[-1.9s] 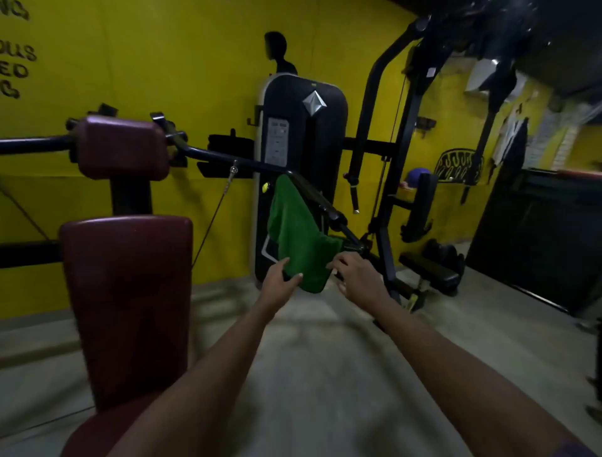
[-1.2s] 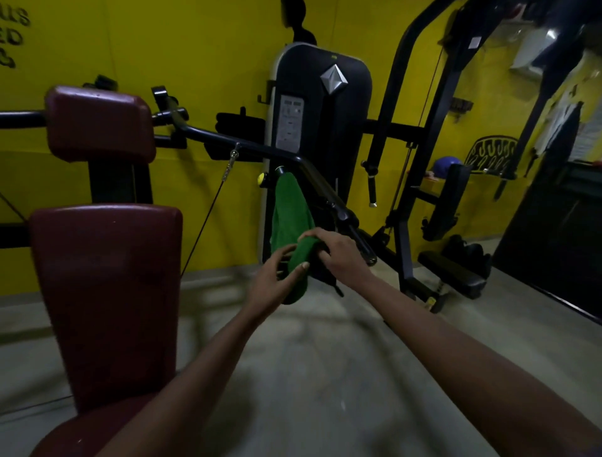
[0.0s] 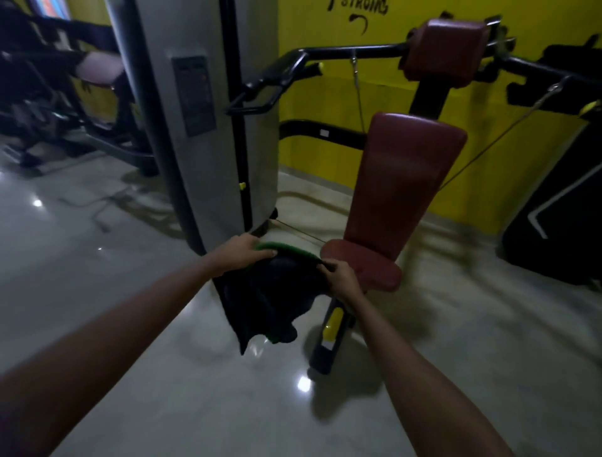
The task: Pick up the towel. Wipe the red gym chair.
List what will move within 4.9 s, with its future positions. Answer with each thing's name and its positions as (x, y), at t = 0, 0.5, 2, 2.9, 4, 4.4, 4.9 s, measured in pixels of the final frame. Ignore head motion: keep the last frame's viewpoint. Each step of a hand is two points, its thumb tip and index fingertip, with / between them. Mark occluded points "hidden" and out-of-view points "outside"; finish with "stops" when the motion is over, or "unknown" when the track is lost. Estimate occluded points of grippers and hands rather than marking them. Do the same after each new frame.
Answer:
green and black towel: (271, 292) (257, 300) (289, 205) (299, 242) (335, 209) (364, 187) (403, 122)
left hand: (272, 260)/(260, 263) (218, 259)/(240, 255) (292, 192)/(310, 168) (291, 224)/(285, 230) (332, 202)/(330, 201) (342, 163)/(344, 166) (376, 104)/(371, 111)
right hand: (311, 264)/(308, 270) (250, 250)/(259, 254) (311, 187)/(312, 182) (319, 233)/(319, 238) (347, 201)/(351, 208) (374, 173)/(390, 176) (403, 115)/(423, 107)

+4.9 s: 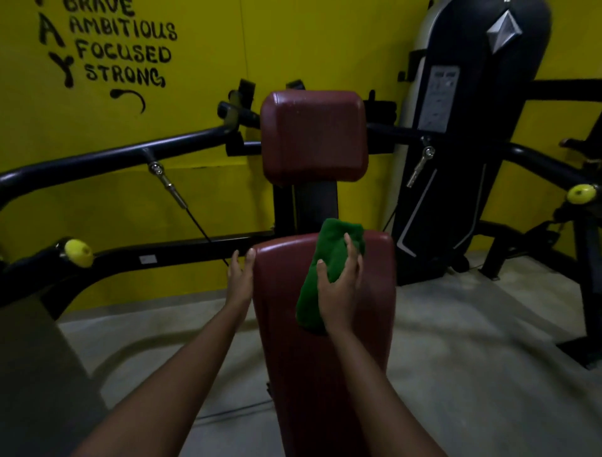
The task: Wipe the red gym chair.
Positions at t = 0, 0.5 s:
green and black towel: (327, 271) (306, 251)
left hand: (252, 245)/(239, 248) (248, 246)/(254, 252)
right hand: (321, 259)/(348, 235) (278, 254)/(283, 233)

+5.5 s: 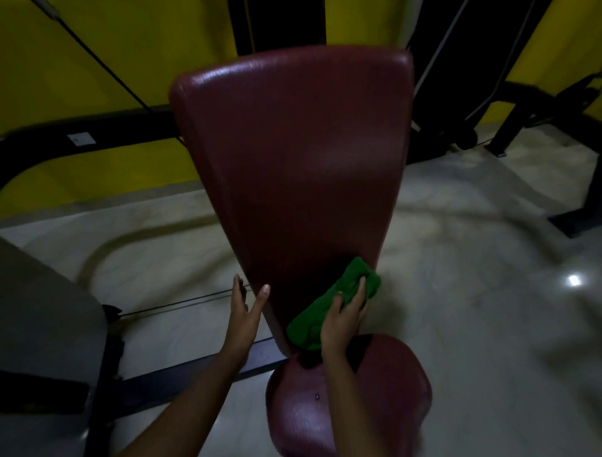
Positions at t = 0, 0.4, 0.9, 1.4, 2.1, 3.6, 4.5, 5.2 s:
green and black towel: (333, 303) (345, 228) (333, 80) (371, 74) (394, 189) (363, 299) (387, 269) (256, 280)
left hand: (264, 285)/(238, 270) (272, 197)/(259, 156) (266, 90)/(241, 64) (289, 97)/(269, 52) (359, 142)/(366, 88) (354, 262)/(376, 238) (383, 254)/(388, 215) (194, 229)/(255, 218)
right hand: (340, 288)/(362, 272) (341, 202)/(355, 161) (289, 72)/(294, 41) (328, 46)/(339, 33) (407, 153)/(419, 151) (374, 281)/(374, 277) (399, 252)/(402, 241) (266, 216)/(252, 188)

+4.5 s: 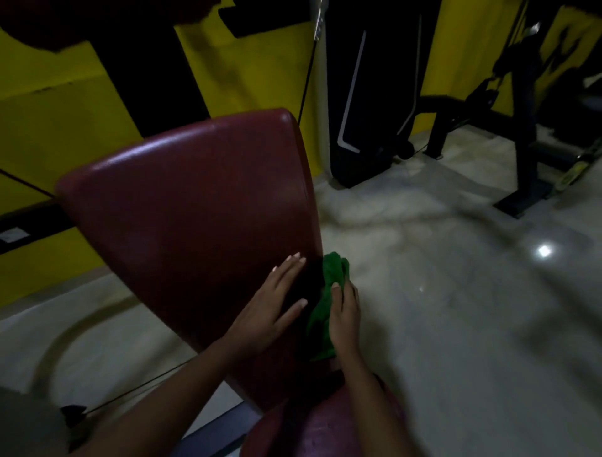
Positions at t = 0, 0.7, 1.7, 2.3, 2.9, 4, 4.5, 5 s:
green and black towel: (328, 303) (150, 371) (74, 220) (141, 306) (175, 337) (236, 391) (230, 416) (196, 298)
left hand: (308, 296)/(306, 256) (69, 337)/(144, 305) (90, 160)/(30, 171) (107, 283)/(134, 291) (144, 322)/(156, 317) (206, 371)/(224, 366) (187, 367)/(236, 354) (92, 271)/(95, 267)
right hand: (335, 285)/(338, 272) (146, 304)/(134, 275) (148, 199)/(115, 161) (209, 280)/(169, 269) (211, 283)/(176, 275) (253, 325)/(224, 327) unknown

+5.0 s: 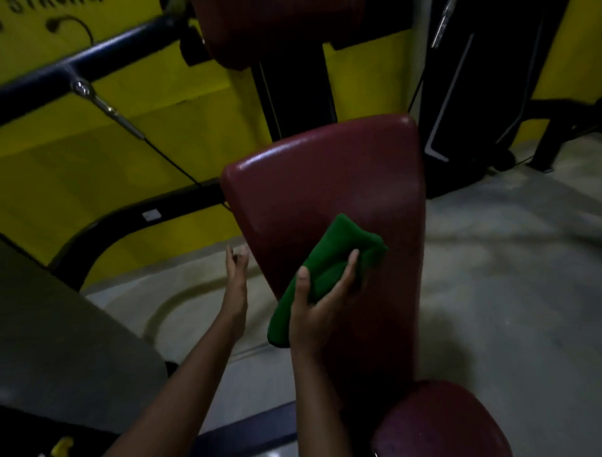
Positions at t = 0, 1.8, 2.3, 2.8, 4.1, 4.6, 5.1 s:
green and black towel: (325, 273) hidden hidden (366, 361) outside outside outside

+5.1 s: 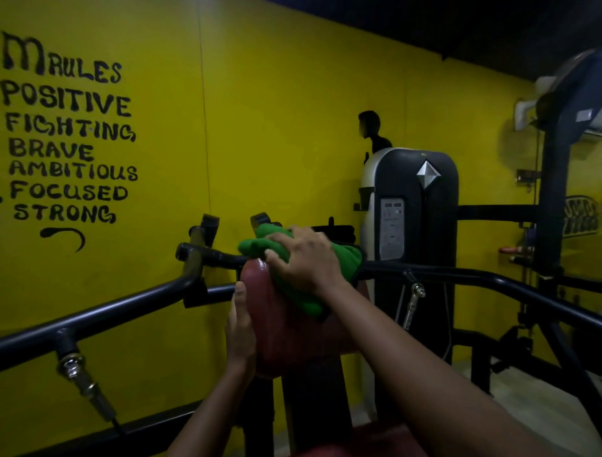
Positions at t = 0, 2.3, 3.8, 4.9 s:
green and black towel: (303, 262) (325, 286) hidden hidden
right hand: (273, 248)/(275, 234) (294, 277)/(301, 248) unknown

